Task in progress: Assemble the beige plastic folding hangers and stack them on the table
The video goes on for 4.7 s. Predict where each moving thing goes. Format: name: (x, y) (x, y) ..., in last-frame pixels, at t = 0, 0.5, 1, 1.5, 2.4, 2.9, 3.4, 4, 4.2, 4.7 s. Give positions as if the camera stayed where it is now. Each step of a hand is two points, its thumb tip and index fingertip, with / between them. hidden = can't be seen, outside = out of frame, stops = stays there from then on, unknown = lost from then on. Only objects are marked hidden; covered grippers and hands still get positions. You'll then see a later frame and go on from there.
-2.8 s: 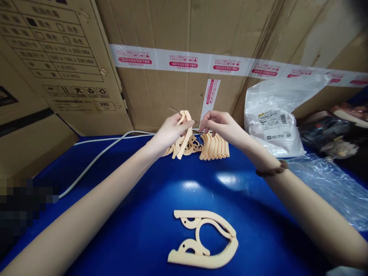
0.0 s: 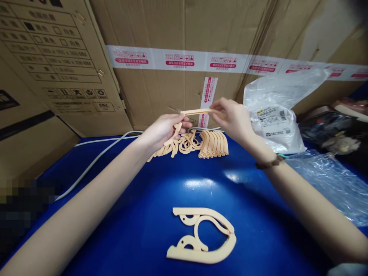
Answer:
beige plastic folding hanger: (202, 235) (202, 235) (202, 235) (202, 235) (202, 235) (200, 189) (213, 162) (218, 146) (202, 148) (180, 122)
left hand: (186, 118)/(190, 122) (182, 117)/(184, 127) (166, 132)/(165, 135) (171, 138)/(167, 133) (183, 226)/(189, 209) (191, 152)/(190, 152) (183, 119)/(180, 131) (168, 128)/(163, 135) (170, 126)/(164, 127) (185, 126)/(190, 122)
right hand: (212, 113)/(212, 111) (193, 128)/(193, 138) (216, 123)/(216, 121) (218, 138)/(214, 136) (217, 135)/(213, 134) (193, 159)/(193, 159) (195, 130)/(195, 128) (199, 118)/(193, 123) (206, 112)/(205, 115) (204, 123)/(204, 115)

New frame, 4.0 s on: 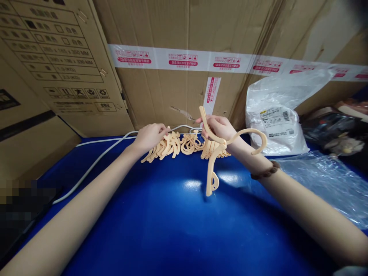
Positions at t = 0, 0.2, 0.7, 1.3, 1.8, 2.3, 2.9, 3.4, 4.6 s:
beige plastic folding hanger: (223, 147) (206, 149) (184, 123) (188, 128) (184, 132) (179, 135) (188, 130) (201, 127) (201, 120)
left hand: (170, 128)/(165, 135) (173, 126)/(167, 127) (189, 127)/(193, 122) (192, 142)/(199, 134) (195, 138)/(195, 136) (192, 122)/(190, 128) (200, 125)/(182, 128) (188, 111)/(185, 126) (191, 129)/(194, 128)
right hand: (203, 118)/(197, 123) (210, 112)/(208, 115) (207, 123)/(207, 115) (203, 125)/(203, 132) (219, 130)/(221, 135) (214, 123)/(217, 131) (192, 132)/(191, 136) (207, 119)/(203, 118) (216, 115)/(212, 112)

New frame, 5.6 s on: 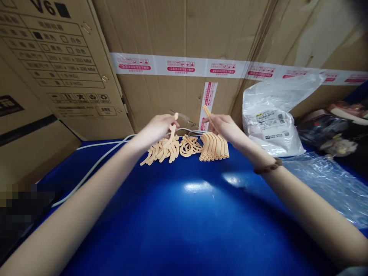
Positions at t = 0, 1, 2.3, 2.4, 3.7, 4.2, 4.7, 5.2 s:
left hand: (176, 121)/(178, 129) (150, 144)/(145, 143) (154, 140)/(156, 141) (153, 139)/(156, 139) (191, 190)/(185, 169) (197, 197)/(191, 172) stops
right hand: (210, 117)/(203, 125) (226, 148)/(218, 146) (201, 183)/(193, 182) (201, 183)/(193, 182) (200, 185)/(195, 173) stops

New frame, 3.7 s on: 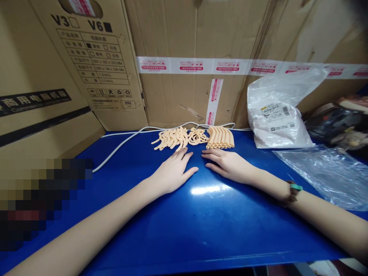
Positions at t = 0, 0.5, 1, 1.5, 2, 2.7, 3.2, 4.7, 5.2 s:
left hand: (198, 169)/(193, 153) (203, 174)/(198, 156) (202, 174)/(196, 154) (202, 173)/(196, 155) (202, 173)/(196, 155) (202, 174)/(197, 156) (202, 174)/(196, 156) (201, 174)/(196, 157) (198, 159)/(192, 155)
right hand: (206, 165)/(202, 157) (207, 165)/(201, 156) (207, 165)/(200, 157) (207, 165)/(200, 155) (207, 165)/(200, 154) (207, 165)/(200, 158) (207, 163)/(201, 158) (203, 151)/(205, 151) (199, 168)/(202, 168)

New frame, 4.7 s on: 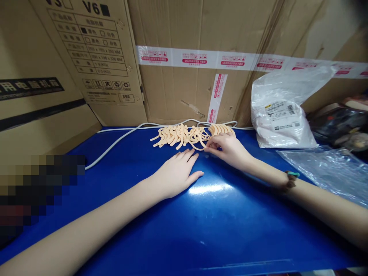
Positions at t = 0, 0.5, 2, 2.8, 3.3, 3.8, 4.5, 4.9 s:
beige plastic hanger hook: (198, 144) (200, 148) (201, 167) (202, 167) (204, 164) stops
left hand: (203, 173)/(198, 155) (200, 158)/(194, 153) (197, 162)/(198, 163) (208, 170)/(202, 166) (203, 169)/(203, 170) (199, 165)/(201, 171) stops
right hand: (205, 149)/(208, 149) (201, 167)/(204, 167) (205, 134)/(206, 137) (204, 154)/(205, 155) (205, 158)/(202, 159) (216, 143)/(214, 143) (228, 133)/(234, 132) (229, 134)/(234, 132)

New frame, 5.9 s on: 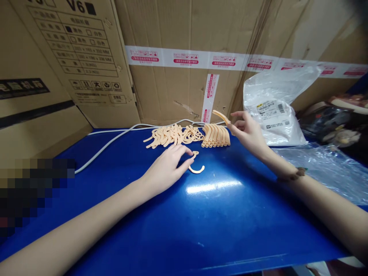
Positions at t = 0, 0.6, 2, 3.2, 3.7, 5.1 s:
beige plastic hanger hook: (197, 164) (197, 164) (205, 143) (204, 147) stops
curved beige hanger arm piece: (223, 118) (193, 157) (175, 152) (182, 159) (178, 158) (174, 159)
left hand: (194, 159)/(193, 158) (190, 143)/(190, 148) (183, 150)/(178, 159) (192, 160)/(187, 164) (192, 161)/(193, 164) (193, 164)/(195, 159)
right hand: (227, 126)/(229, 118) (190, 176)/(188, 148) (201, 148)/(201, 152) (202, 151)/(199, 140) (202, 151)/(197, 142) (201, 154)/(197, 137)

